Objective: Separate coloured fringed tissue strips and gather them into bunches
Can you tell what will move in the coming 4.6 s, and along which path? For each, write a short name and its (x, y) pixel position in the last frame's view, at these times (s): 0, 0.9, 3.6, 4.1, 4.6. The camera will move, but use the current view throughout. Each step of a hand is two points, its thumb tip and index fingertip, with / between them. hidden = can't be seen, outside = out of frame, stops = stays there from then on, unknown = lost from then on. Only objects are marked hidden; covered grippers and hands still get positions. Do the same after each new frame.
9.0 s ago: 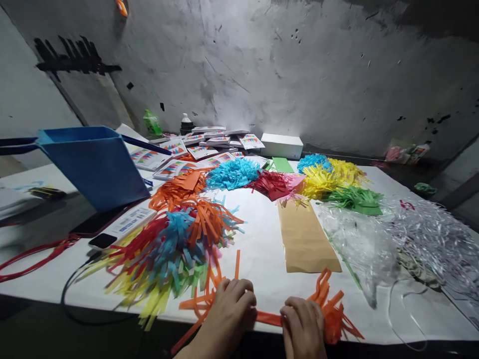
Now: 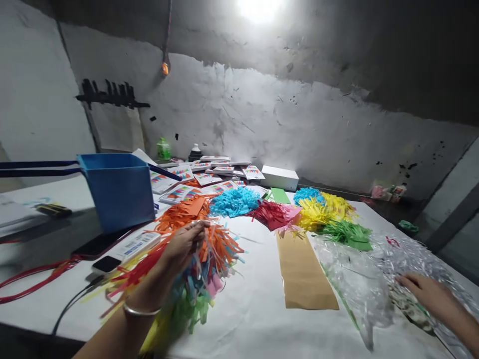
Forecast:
long white ribbon: hidden (310, 308) hidden hidden (301, 292)
left hand: (213, 227)/(213, 230) (321, 278)/(307, 285) (189, 246)/(188, 239) (201, 238)/(200, 232) (267, 312)/(262, 321)

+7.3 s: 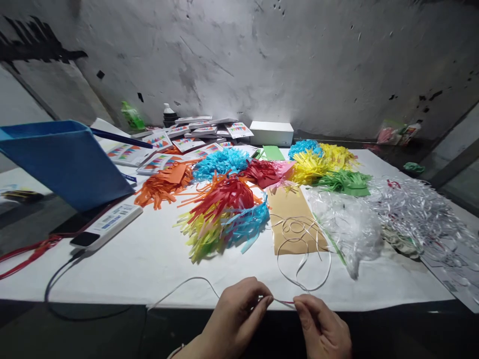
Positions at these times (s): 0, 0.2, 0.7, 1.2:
left hand: (269, 298)/(271, 307) (269, 299)/(270, 308) (271, 288)/(272, 296) (282, 294)/(291, 299)
right hand: (298, 304)/(293, 305) (299, 301)/(294, 308) (282, 316)/(284, 333) (289, 283)/(283, 299)

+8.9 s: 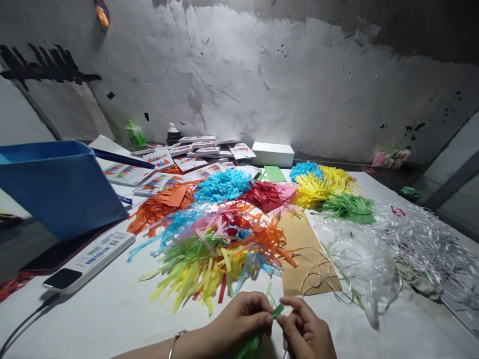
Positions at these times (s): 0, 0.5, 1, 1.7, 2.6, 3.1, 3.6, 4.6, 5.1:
long white ribbon: (313, 274) (307, 277) (311, 274) (309, 271) (319, 268) (323, 278) (321, 277) hidden hidden
green tissue tassel: (254, 341) (234, 358) outside outside stops
yellow tissue tassel: hidden hidden hidden hidden (247, 354) outside outside (330, 309) (330, 309)
left hand: (276, 320)/(272, 324) (272, 304)/(267, 319) (247, 259)/(245, 270) (259, 253)/(258, 258) (272, 296)/(273, 305) (270, 304)/(268, 311) (268, 305)/(267, 315) (246, 250)/(252, 244) (212, 203)/(212, 203)

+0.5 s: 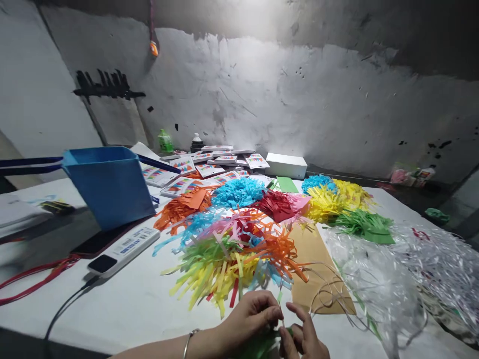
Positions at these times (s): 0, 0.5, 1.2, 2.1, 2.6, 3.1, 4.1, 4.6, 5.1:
long white ribbon: (320, 291) (325, 287) (321, 285) (333, 282) (337, 293) (335, 292) hidden hidden hidden
green tissue tassel: (260, 344) (296, 355) outside stops
yellow tissue tassel: hidden hidden hidden (265, 350) outside outside (346, 319) stops
pink tissue tassel: (228, 229) (228, 229) (228, 229) (228, 229) (228, 229) (228, 229) (228, 229) (230, 231) (270, 347)
left hand: (285, 312)/(278, 328) (263, 263)/(260, 275) (272, 261)/(270, 266) (285, 303)/(286, 314) (285, 310)/(280, 319) (282, 311)/(279, 323) (260, 257)/(265, 251) (231, 209)/(230, 208) (285, 319)/(278, 319)

